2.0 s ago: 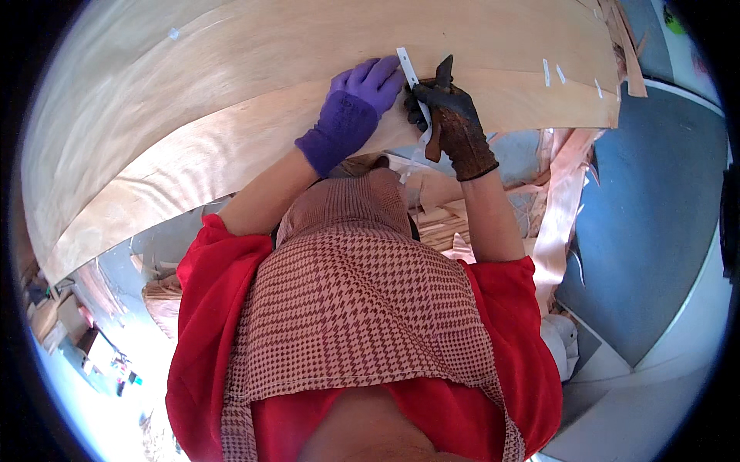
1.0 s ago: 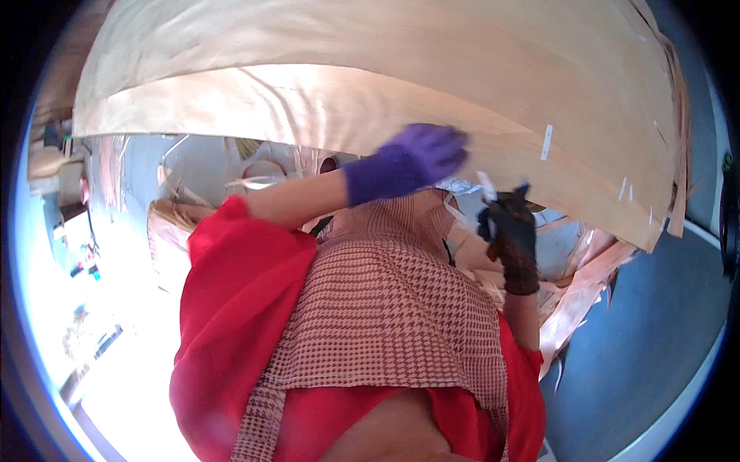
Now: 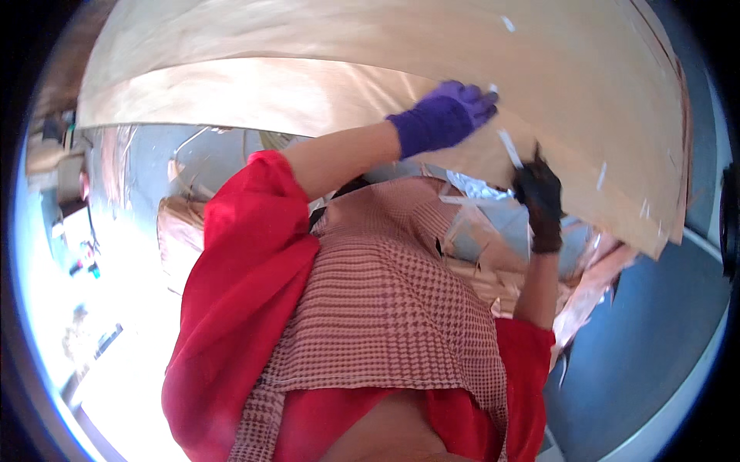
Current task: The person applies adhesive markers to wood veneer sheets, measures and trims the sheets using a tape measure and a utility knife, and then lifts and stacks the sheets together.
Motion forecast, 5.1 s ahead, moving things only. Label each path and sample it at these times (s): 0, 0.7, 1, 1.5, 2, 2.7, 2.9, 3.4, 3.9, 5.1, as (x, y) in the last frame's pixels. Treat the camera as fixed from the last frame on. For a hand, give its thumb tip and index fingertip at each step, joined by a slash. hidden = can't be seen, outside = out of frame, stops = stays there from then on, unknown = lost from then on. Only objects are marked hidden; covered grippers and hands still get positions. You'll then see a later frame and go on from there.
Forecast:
wood-handled knife: (536, 176) (323, 83) (321, 98) (357, 136) (177, 112) (180, 105) (174, 99) (120, 126) (122, 102) (86, 107)
white perforated tape strip: (511, 152) (306, 69) (307, 102) (337, 112) (172, 116) (176, 96) (174, 93) (120, 128) (120, 100) (85, 104)
left hand: (473, 122)/(492, 109) (276, 100)/(294, 81) (288, 93)/(306, 70) (288, 86)/(304, 66) (161, 113)/(166, 94) (170, 87)/(176, 72) (171, 85)/(177, 72) (119, 113)/(117, 100) (118, 98)/(119, 86) (92, 115)/(90, 106)
right hand: (519, 171)/(520, 176) (306, 73)/(309, 75) (307, 87)/(308, 93) (339, 124)/(343, 130) (169, 108)/(176, 108) (174, 101)/(179, 100) (168, 106)/(176, 109) (117, 124)/(124, 123) (118, 102)/(124, 101) (84, 104)/(87, 106)

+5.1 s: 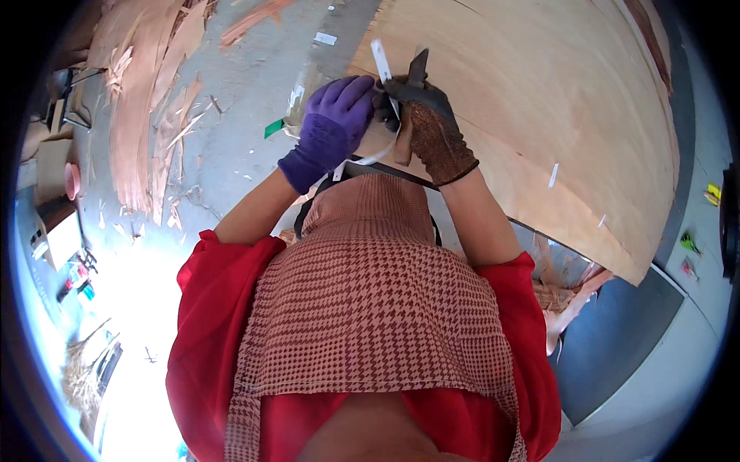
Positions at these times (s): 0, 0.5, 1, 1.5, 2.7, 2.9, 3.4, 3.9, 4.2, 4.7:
wood-handled knife: (410, 104) (411, 137) (482, 138) (477, 151) (519, 193) (525, 201) (493, 182) (555, 179) (553, 64) (483, 50)
white perforated tape strip: (387, 83) (382, 113) (466, 126) (470, 144) (471, 177) (471, 172) (474, 169) (534, 165) (532, 46) (460, 33)
left hand: (364, 115)/(374, 90) (365, 108)/(378, 79) (374, 108)/(385, 80) (458, 141)/(470, 121) (474, 156)/(470, 122) (473, 155)/(472, 121) (452, 153)/(468, 128) (454, 125)/(469, 105) (437, 14)/outside (430, 9)/outside
right hand: (395, 84)/(384, 89) (391, 123)/(388, 132) (467, 144)/(470, 141) (469, 158)/(473, 156) (497, 269)/(494, 261) (499, 201)/(503, 181) (483, 192)/(478, 195) (543, 171)/(533, 168) (545, 36)/(526, 34) (467, 30)/(458, 32)

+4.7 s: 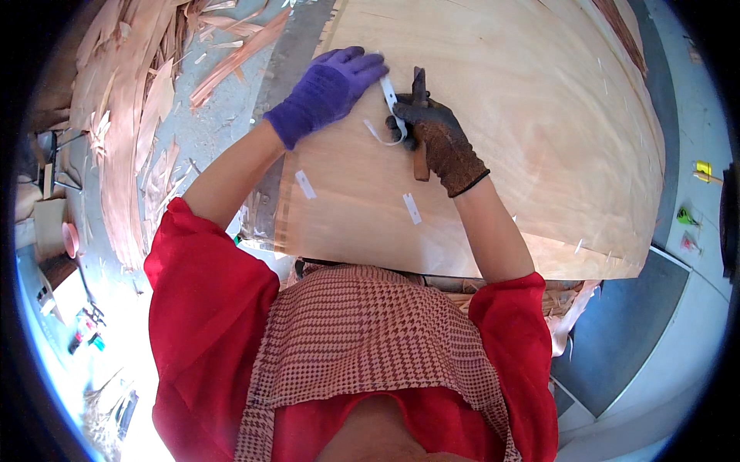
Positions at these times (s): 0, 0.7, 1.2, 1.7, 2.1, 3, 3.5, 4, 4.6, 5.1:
wood-handled knife: (420, 121) (503, 80) (456, 19) (454, 5) (543, 86) (520, 345) (526, 349) (444, 374) (594, 325) (605, 313)
white perforated tape strip: (394, 106) (477, 71) (434, 9) (439, 19) (522, 73) (517, 336) (526, 343) (568, 331) (594, 320) hidden
left hand: (360, 84)/(381, 66) (302, 109)/(330, 83) outside (405, 8)/(432, 1) (407, 9)/(431, 3) (494, 123)/(503, 112) (599, 220)/(604, 217) (604, 252)/(613, 249) (629, 272)/(632, 269) (640, 265)/(644, 259)
right hand: (398, 106)/(393, 104) (483, 59)/(478, 70) (438, 6)/(439, 16) (440, 19)/(445, 26) (530, 81)/(525, 87) (513, 343)/(517, 336) (529, 346)/(526, 342) (439, 360)/(437, 363) (596, 321)/(595, 320) (579, 335)/(575, 337)

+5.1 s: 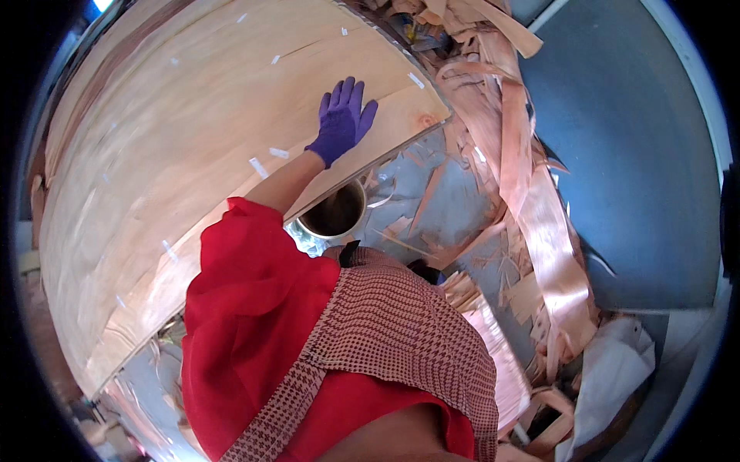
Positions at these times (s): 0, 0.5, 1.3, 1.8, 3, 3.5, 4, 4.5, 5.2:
wood-handled knife: (507, 262) (555, 191) (499, 71) (400, 4) outside (341, 2) (444, 83) (450, 134) (426, 151)
white perforated tape strip: hidden hidden hidden (395, 9) outside (366, 2) hidden hidden hidden
large wood veneer sheet: (168, 144) (168, 144) (168, 144) (168, 144) (168, 144) (168, 144) (168, 144) (168, 144) (271, 35)
long thin bamboo stick: hidden hidden outside outside outside outside (247, 10) (382, 91) (445, 122)
left hand: (372, 106)/(361, 84) (373, 91)/(362, 73) (344, 52)/(324, 43) (348, 49)/(328, 44) outside outside/(338, 5) (429, 70)/(419, 83) (441, 115)/(430, 134) (411, 142)/(418, 141)
right hand: (477, 349)/(489, 345) (549, 187)/(546, 184) (497, 81)/(499, 82) (397, 6)/(395, 9) outside outside outside (402, 19)/(395, 21) (416, 12)/(408, 15)

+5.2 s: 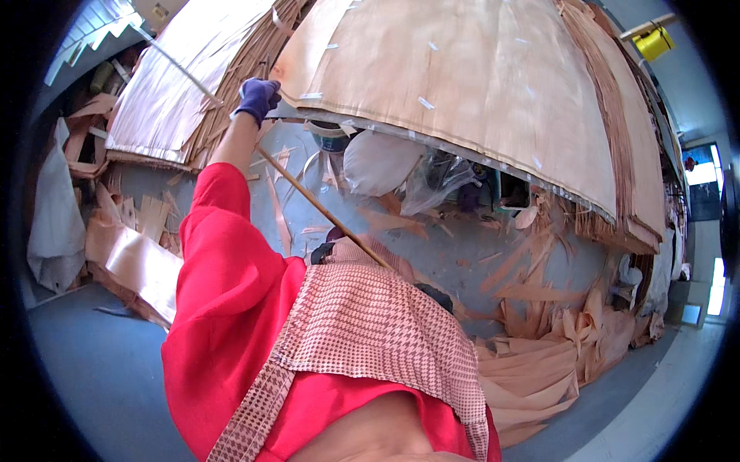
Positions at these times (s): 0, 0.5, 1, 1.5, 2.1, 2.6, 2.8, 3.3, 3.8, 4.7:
wood-handled knife: (264, 76) (260, 71) (255, 63) (377, 93) (567, 134) (565, 183) (563, 197) (567, 182) (573, 183) (571, 187)
large wood veneer sheet: (462, 52) (543, 74) (518, 50) (565, 87) (647, 154) (657, 167) (649, 162) (643, 162) (630, 162) (628, 159)
long thin bamboo stick: (277, 167) (428, 142) (522, 182) (593, 202) (652, 230) (663, 243) (662, 242) (656, 237) (641, 233) (640, 226)
left hand: (280, 80)/(277, 86) outside (269, 79)/(267, 87) (387, 108)/(382, 111) (567, 147)/(563, 148) (589, 161)/(587, 163) (567, 183)/(566, 189) (573, 185)/(570, 178) (577, 189)/(573, 182) (575, 192)/(572, 186)
right hand: (440, 303)/(445, 295) (449, 310)/(456, 300) (518, 203)/(511, 206) (595, 194)/(585, 191) (657, 224)/(651, 222) (669, 242)/(663, 237) (668, 239)/(661, 234) (662, 234)/(657, 232) (644, 229)/(640, 229) (641, 222)/(640, 224)

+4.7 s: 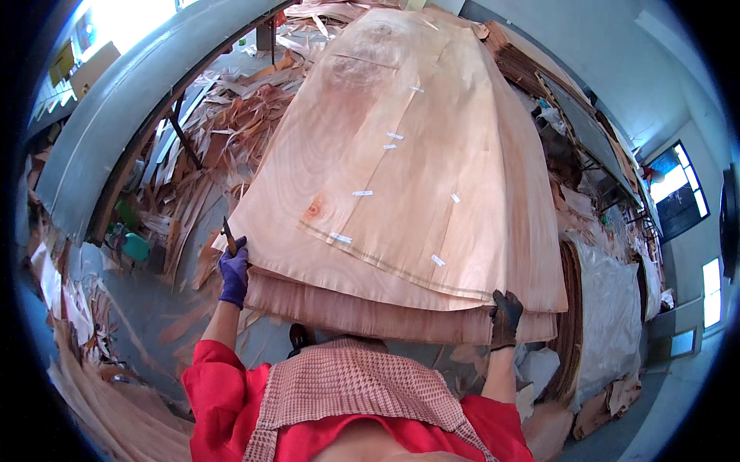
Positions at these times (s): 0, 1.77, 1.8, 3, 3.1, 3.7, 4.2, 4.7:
wood-handled knife: (230, 239) (254, 241) (255, 241) (226, 246) (226, 245) (219, 255) (365, 285) (361, 284)
white perforated tape strip: hidden (242, 266) (243, 266) (217, 264) (217, 262) (211, 276) (336, 292) (331, 289)
large wood veneer sheet: (405, 156) (406, 172) (407, 173) (394, 253) (395, 253) (386, 235) (406, 166) (410, 165)
long thin bamboo stick: (491, 303) (504, 289) (505, 290) hidden hidden (485, 310) (477, 311) (474, 298)
left hand: (243, 247)/(243, 239) (268, 251)/(268, 246) (268, 252)/(267, 247) (242, 255)/(241, 247) (244, 256)/(242, 248) (236, 264)/(236, 259) (354, 284)/(363, 271) (352, 283)/(358, 269)
right hand: (498, 292)/(496, 295) (507, 278)/(509, 284) (507, 278)/(509, 284) (483, 293)/(486, 291) (483, 294)/(486, 292) (487, 299)/(482, 303) (469, 326)/(466, 326) (468, 307)/(464, 304)

